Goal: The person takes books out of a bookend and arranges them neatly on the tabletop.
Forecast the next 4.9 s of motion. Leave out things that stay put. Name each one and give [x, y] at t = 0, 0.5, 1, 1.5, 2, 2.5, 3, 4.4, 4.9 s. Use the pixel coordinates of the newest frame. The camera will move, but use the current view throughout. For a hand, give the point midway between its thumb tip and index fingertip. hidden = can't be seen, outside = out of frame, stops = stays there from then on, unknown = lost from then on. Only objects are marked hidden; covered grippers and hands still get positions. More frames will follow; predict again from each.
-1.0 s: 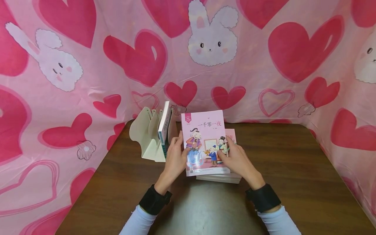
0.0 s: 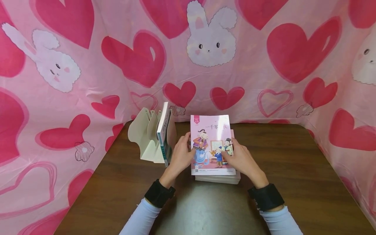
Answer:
pink illustrated storybook: [211, 144] [214, 145] [216, 147] [217, 148] stops
left hand: [193, 141] [198, 142] [200, 143] [200, 145] [201, 147] [202, 148] stops

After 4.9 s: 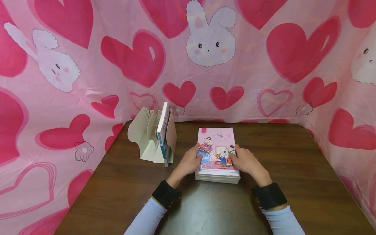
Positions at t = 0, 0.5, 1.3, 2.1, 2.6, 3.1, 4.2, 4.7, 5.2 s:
teal and white JINGDIAN book: [164, 131] [164, 131] [164, 131] [164, 131] [164, 131] [165, 131] [162, 132] [160, 135] [158, 136]
left hand: [201, 150] [197, 155] [173, 167] [166, 146] [167, 144] [167, 144] [165, 145] [163, 147] [160, 147]

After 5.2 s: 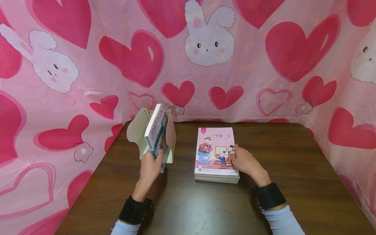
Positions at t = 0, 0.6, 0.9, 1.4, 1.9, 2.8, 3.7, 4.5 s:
teal and white JINGDIAN book: [157, 136] [156, 138] [155, 139] [153, 142] [152, 146] [152, 152] [153, 154] [155, 152]
left hand: [159, 147] [157, 150] [157, 151] [155, 155] [154, 159] [152, 166] [151, 169] [151, 164]

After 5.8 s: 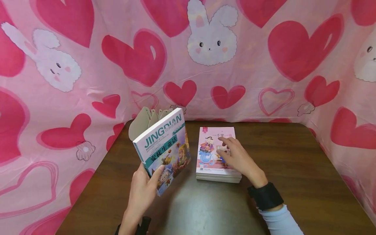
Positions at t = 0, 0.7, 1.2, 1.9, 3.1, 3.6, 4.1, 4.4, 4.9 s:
teal and white JINGDIAN book: [164, 149] [171, 148] [176, 147] [180, 146] [188, 142] [193, 140] [197, 139] [200, 138] [206, 138]
left hand: [159, 159] [165, 159] [167, 155] [169, 153] [169, 148] [173, 144] [176, 142] [179, 141] [184, 140]
right hand: [218, 146] [198, 145] [198, 145] [202, 144] [209, 143] [213, 142] [217, 142] [220, 141] [225, 141]

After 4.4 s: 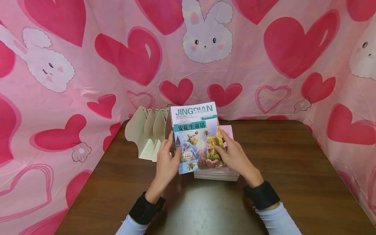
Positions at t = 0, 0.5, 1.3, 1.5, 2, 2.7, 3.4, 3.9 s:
teal and white JINGDIAN book: [197, 137] [203, 137] [210, 138] [211, 139] [215, 141] [216, 144] stops
left hand: [176, 140] [181, 139] [189, 139] [192, 140] [197, 142] [199, 145] stops
right hand: [217, 140] [222, 140] [227, 140] [228, 141] [230, 142] [230, 145] [230, 149] [231, 151]

